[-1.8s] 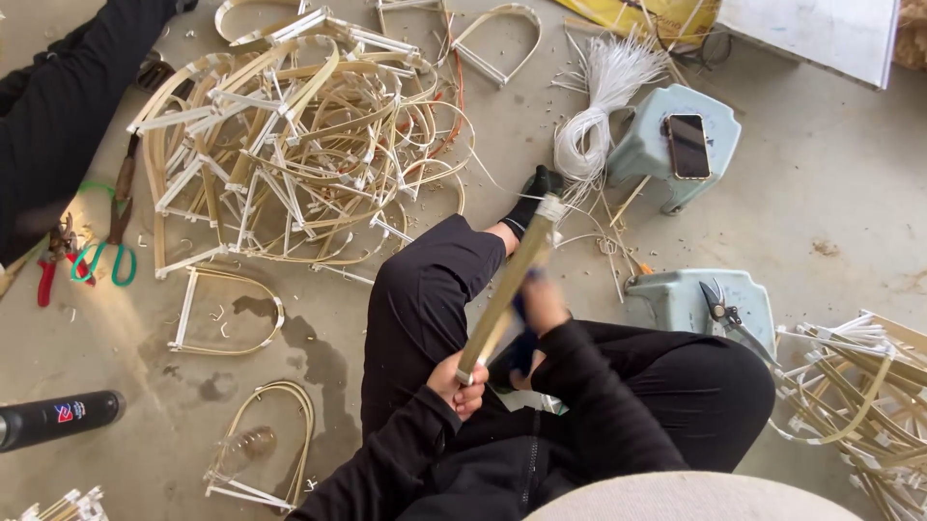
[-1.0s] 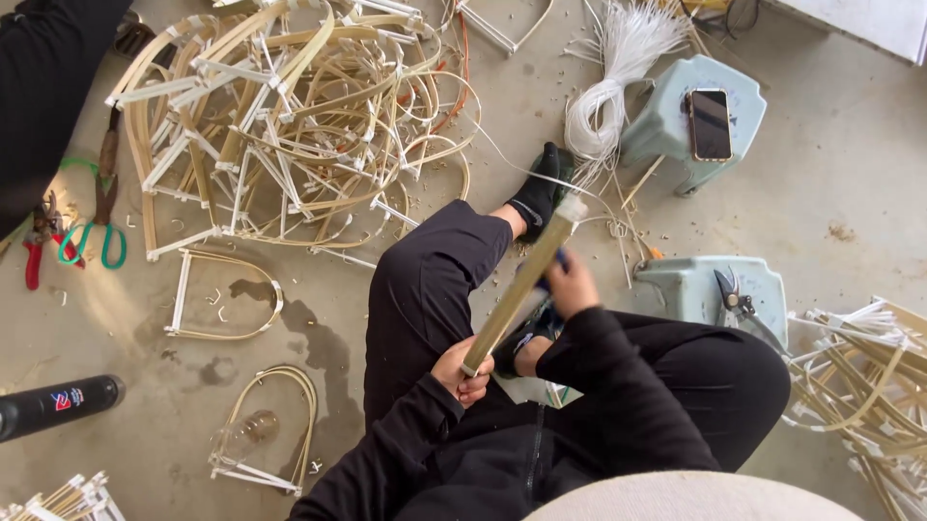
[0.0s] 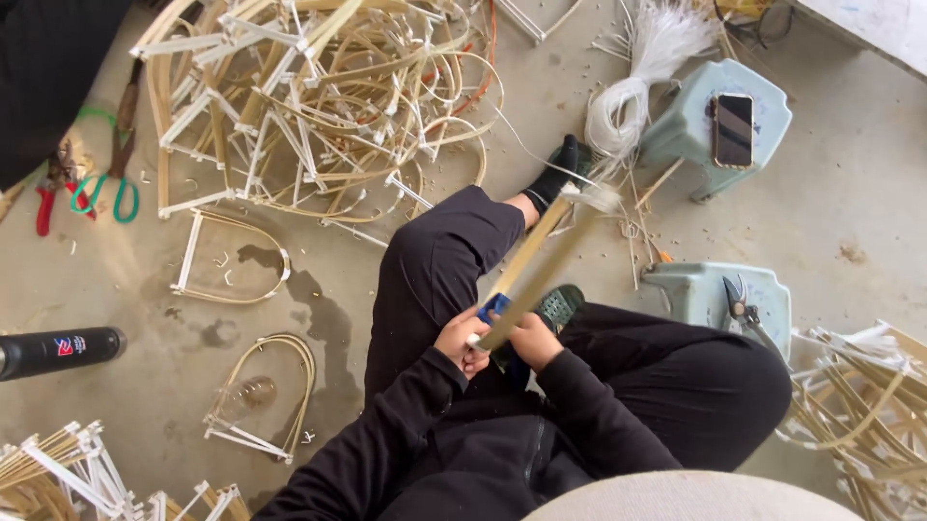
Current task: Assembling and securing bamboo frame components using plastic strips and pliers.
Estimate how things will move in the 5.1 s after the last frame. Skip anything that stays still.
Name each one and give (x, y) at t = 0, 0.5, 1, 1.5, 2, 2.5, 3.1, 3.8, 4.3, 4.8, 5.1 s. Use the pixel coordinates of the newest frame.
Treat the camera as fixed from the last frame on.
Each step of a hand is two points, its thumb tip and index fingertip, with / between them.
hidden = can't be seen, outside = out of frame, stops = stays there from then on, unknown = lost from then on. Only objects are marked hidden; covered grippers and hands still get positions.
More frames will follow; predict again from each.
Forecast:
D-shaped bamboo frame with white crossbar: (539, 268) (608, 244) (520, 323) (516, 329) (520, 336) (582, 287) (511, 258) (540, 267) (531, 270) (555, 287) (554, 281)
blue cloth: (500, 318) (589, 293) (595, 287) (514, 324) (511, 315) (527, 304) (512, 306) (511, 296) (540, 297) (534, 277) (529, 272)
left hand: (482, 319)/(495, 310) (495, 326)/(487, 270) (497, 338)/(513, 327) (503, 333)/(512, 331) (494, 341)/(511, 323) (500, 326)/(507, 320) (492, 333)/(496, 328) (497, 335)/(509, 324) (500, 332)/(500, 340) (496, 335)/(514, 317) (492, 330)/(511, 313)
right hand: (495, 318)/(492, 320) (581, 275)/(575, 270) (585, 281)/(611, 252) (513, 319)/(511, 310) (508, 300)/(512, 306) (523, 295)/(519, 297) (506, 306)/(502, 298) (510, 291)/(514, 299) (527, 288)/(527, 290) (516, 287)/(527, 279) (520, 278)/(525, 270)

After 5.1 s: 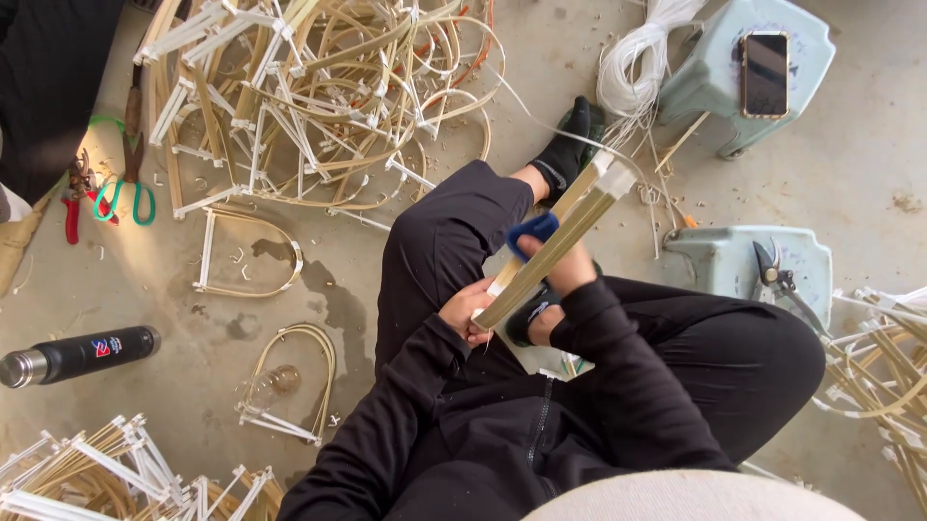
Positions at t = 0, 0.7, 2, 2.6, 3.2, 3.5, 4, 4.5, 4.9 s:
D-shaped bamboo frame with white crossbar: (558, 243) (557, 247) (516, 235) (470, 287) (513, 315) (506, 312) (497, 306) (511, 303) (491, 272)
blue cloth: (532, 236) (568, 206) (584, 235) (534, 265) (517, 257) (529, 289) (506, 272) (511, 246) (544, 229)
left hand: (496, 299)/(514, 280) (494, 316)/(515, 297) (490, 319)/(512, 294) (502, 296)/(518, 292) (503, 299)/(518, 297) (493, 296)/(508, 301) (496, 294)/(508, 289) (496, 296)/(512, 301) (498, 294)/(517, 292)
right hand: (522, 243)/(528, 234) (555, 218)/(562, 218) (592, 213)/(585, 219) (531, 249)/(523, 251) (526, 242)/(525, 241) (525, 257)/(517, 256) (501, 252)/(502, 248) (509, 233)/(518, 240) (542, 219)/(540, 213)

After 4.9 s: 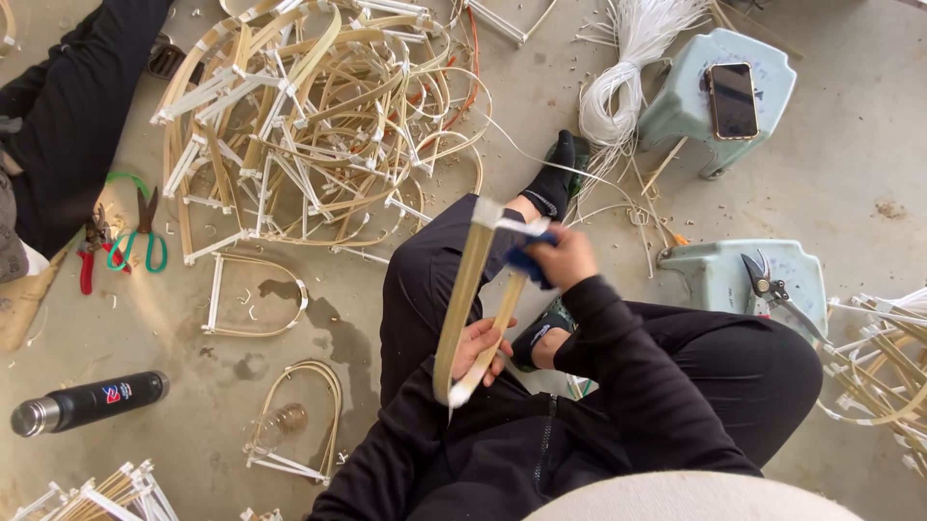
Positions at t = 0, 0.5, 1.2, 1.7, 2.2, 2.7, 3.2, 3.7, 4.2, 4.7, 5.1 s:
D-shaped bamboo frame with white crossbar: (481, 301) (528, 273) (537, 291) (541, 278) (522, 311) (514, 324) (518, 338) (213, 83) hidden hidden hidden
blue cloth: (532, 256) (568, 249) (563, 232) (616, 288) (610, 322) (623, 373) (570, 409) (837, 322) (818, 321) (769, 278) (769, 278)
left hand: (491, 322)/(510, 319) (495, 334)/(513, 322) (493, 339)/(507, 322) (460, 334)/(434, 290) (446, 307)/(430, 278) (442, 280)/(452, 289) (446, 282)/(460, 276) (365, 175)/(334, 170) (428, 239)/(412, 215) (438, 245)/(422, 221) (480, 282)/(468, 239)
right hand: (529, 246)/(526, 240) (545, 237)/(551, 232) (569, 215)/(571, 229) (596, 283)/(591, 273) (580, 312)/(579, 301) (592, 367)/(606, 343) (578, 390)/(583, 337) (911, 306)/(909, 265) (822, 322)/(841, 300) (666, 408)/(683, 397) (656, 410)/(654, 416)

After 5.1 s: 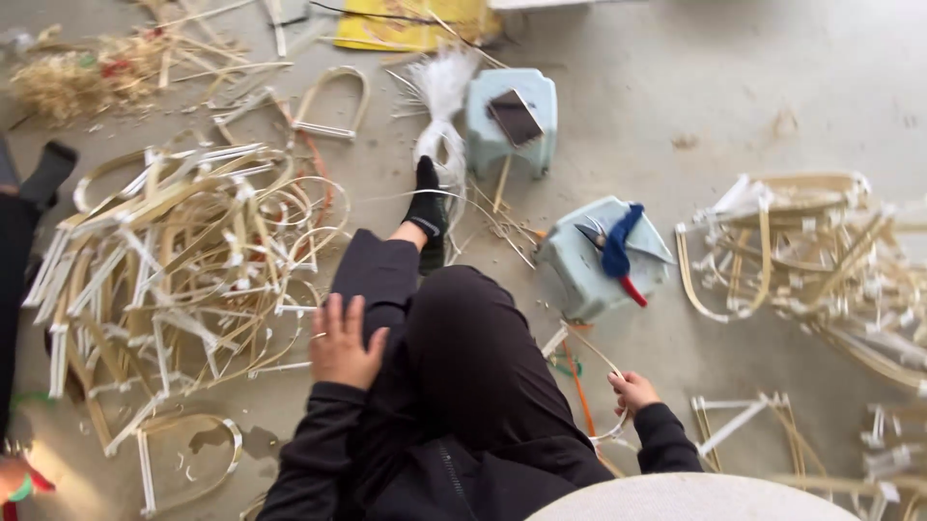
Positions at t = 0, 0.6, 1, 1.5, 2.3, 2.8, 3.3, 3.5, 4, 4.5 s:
D-shaped bamboo frame with white crossbar: (587, 379) (506, 323) (308, 332) (356, 306) (378, 322) (343, 346) (302, 340) (242, 351) (235, 378) (240, 386)
left hand: (383, 330)/(356, 297) (425, 361)/(414, 336) (370, 351)/(367, 310) (357, 326)/(361, 306) (249, 307)/(219, 278) (351, 302)/(358, 287) (352, 320)/(365, 296) (395, 371)/(403, 342) (395, 406)/(400, 402) (405, 408)/(397, 404)
right hand: (609, 374)/(611, 381) (609, 387)/(594, 320) (411, 393)/(383, 347) (469, 316)/(485, 240) (499, 328)/(489, 297) (474, 413)/(462, 372) (502, 368)/(489, 337) (470, 340)/(462, 350) (426, 388)/(451, 410) (430, 397)/(452, 416)

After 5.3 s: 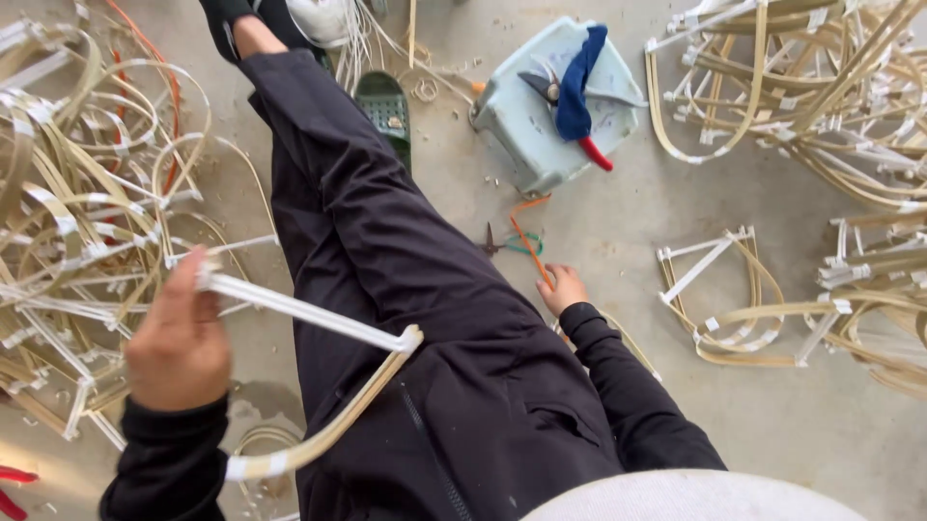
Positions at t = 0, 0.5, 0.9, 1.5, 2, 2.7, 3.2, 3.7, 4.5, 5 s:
blue cloth: (578, 87) (574, 84) (555, 79) (533, 119) stops
D-shaped bamboo frame with white crossbar: (297, 362) (322, 397) (325, 412) (310, 420) (357, 491) (356, 490) (352, 485) (344, 485) (344, 504) (360, 452)
red-handled pruning shears: (568, 104) (568, 104) (568, 104) (549, 191) (418, 352) (439, 361) (420, 368) (423, 365) (428, 355) (431, 350)
left hand: (213, 286)/(196, 252) (279, 305)/(305, 291) (313, 303)/(334, 283) (332, 325)/(339, 276) (316, 356)/(344, 335) (347, 362)/(371, 350) (350, 356)/(378, 346) (350, 363)/(375, 356) (345, 368)/(370, 347) (368, 341)/(389, 340)
right hand: (538, 281)/(548, 263) (566, 120)/(571, 102) (546, 146)/(565, 82) (563, 208)/(563, 223) (473, 405)/(420, 330) (485, 417)/(438, 333) (481, 414)/(418, 345) (480, 421)/(417, 340) (470, 383)/(436, 328) (462, 395)/(433, 346)

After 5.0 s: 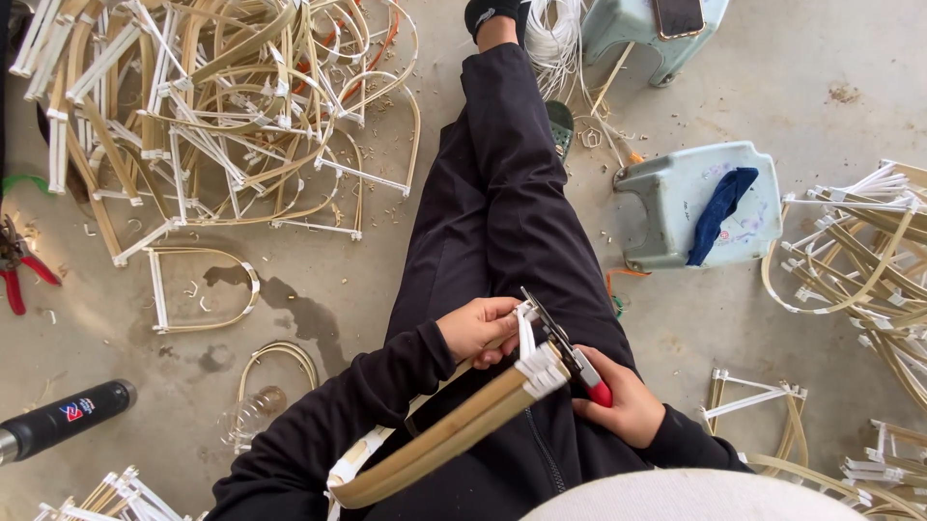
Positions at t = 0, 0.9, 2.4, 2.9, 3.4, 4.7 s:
D-shaped bamboo frame with white crossbar: (463, 405) (475, 318) (443, 415) (472, 422) (466, 407) (480, 250)
red-handled pruning shears: (574, 355) (633, 231) (596, 331) (580, 349) (573, 339) (632, 318)
left hand: (521, 316)/(535, 326) (422, 282)/(446, 244) (505, 301)/(533, 277) (514, 307)/(534, 294) (511, 304)/(530, 299) (433, 295)/(407, 260)
right hand: (575, 409)/(561, 352) (590, 288)/(594, 243) (602, 391)/(595, 316) (589, 415)/(577, 322) (572, 385)/(564, 326) (621, 338)/(635, 331)

